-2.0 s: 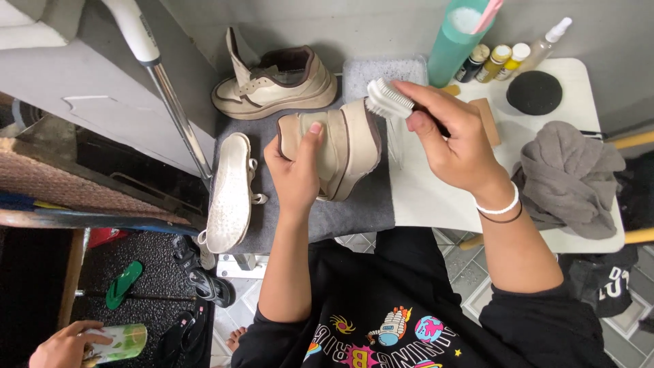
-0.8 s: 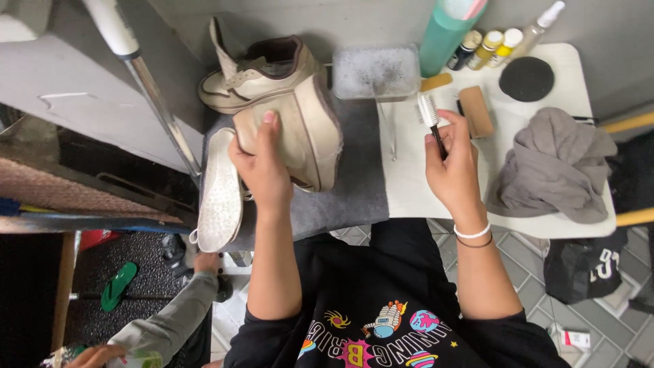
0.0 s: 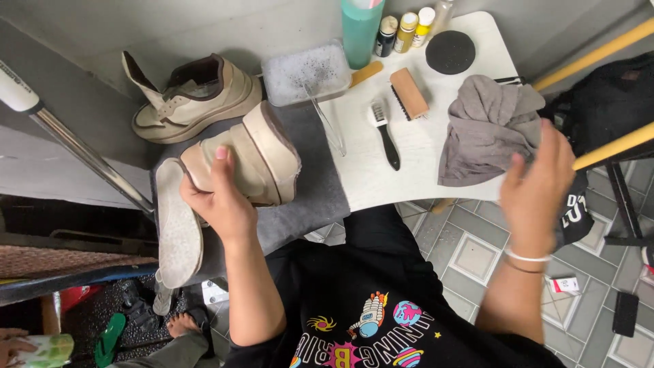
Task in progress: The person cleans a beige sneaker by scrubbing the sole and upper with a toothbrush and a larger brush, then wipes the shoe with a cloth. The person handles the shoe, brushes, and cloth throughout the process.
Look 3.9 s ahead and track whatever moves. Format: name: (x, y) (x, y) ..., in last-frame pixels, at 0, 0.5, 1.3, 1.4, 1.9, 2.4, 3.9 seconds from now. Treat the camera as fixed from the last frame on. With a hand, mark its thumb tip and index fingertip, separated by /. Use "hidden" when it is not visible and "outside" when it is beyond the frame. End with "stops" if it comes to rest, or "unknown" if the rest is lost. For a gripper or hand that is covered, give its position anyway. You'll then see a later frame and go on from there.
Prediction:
beige sneaker: (248, 158) (271, 198) (357, 268) (357, 269) (353, 265) (337, 251) (328, 236)
grey cloth: (488, 131) (490, 136) (483, 208) (482, 208) (476, 216) (473, 198) (466, 207)
left hand: (217, 153)/(211, 182) (238, 186)/(229, 192) (351, 229)/(337, 262) (351, 230)/(337, 263) (340, 231)/(336, 267) (304, 222)/(310, 253) (306, 223)/(318, 251)
right hand: (512, 154)/(523, 128) (526, 173)/(533, 171) (409, 257)/(402, 254) (404, 267)/(395, 264) (397, 278)/(386, 281) (451, 249)/(441, 251) (367, 259)/(361, 263)

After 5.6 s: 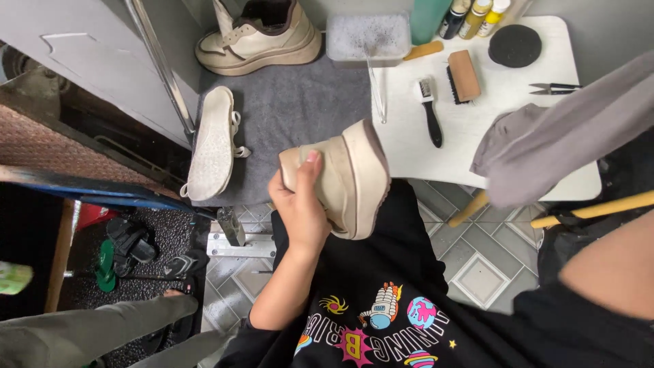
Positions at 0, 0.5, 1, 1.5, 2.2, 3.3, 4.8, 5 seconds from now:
beige sneaker: (342, 182) (321, 172) (298, 128) (281, 115) (265, 101) (290, 110) (315, 137) (321, 127)
grey cloth: hidden (548, 126) (531, 131) stops
left hand: (311, 156)/(309, 184) (284, 147)/(286, 162) (252, 91)/(256, 100) (251, 65)/(255, 69) (243, 77)/(251, 75) (275, 68)/(277, 70) (296, 94)/(298, 107) (293, 109)/(303, 112)

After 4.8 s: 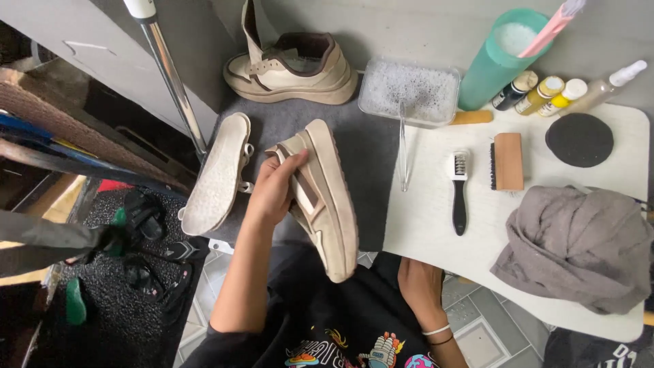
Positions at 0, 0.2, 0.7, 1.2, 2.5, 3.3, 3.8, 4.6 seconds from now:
beige sneaker: (322, 197) (328, 193) (315, 217) (329, 221) (302, 192) (337, 199) stops
clear toothbrush: (404, 148) (404, 148) (404, 148) (404, 148) (404, 148) (448, 98) (441, 93) (433, 102)
left hand: (310, 149)/(311, 160) (301, 169)/(313, 170) (322, 252)/(303, 235) (334, 258)/(321, 232) (283, 192)/(290, 163) (318, 208)/(330, 165) (322, 213)/(333, 169) (321, 215)/(331, 166)
right hand: (403, 251)/(405, 235) (396, 254)/(401, 259) (380, 269)/(381, 258) (352, 248)/(349, 218) (397, 155)/(405, 146) (460, 109)/(454, 107) (466, 109)/(457, 114) (452, 105)/(447, 114)

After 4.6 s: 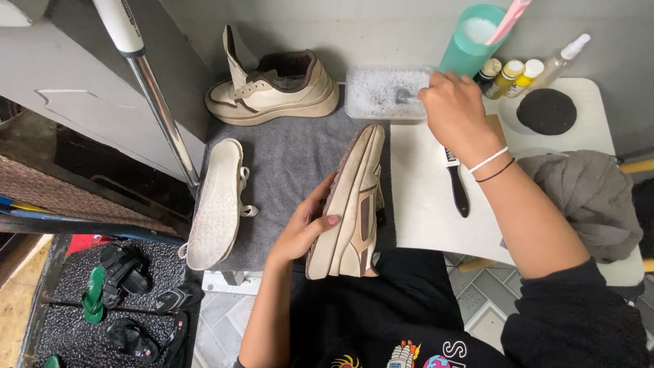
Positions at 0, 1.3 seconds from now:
clear toothbrush: (416, 97) (436, 98)
left hand: (338, 218)/(334, 171) (341, 209)/(351, 187)
right hand: (435, 97)/(431, 106) (447, 109)/(438, 108)

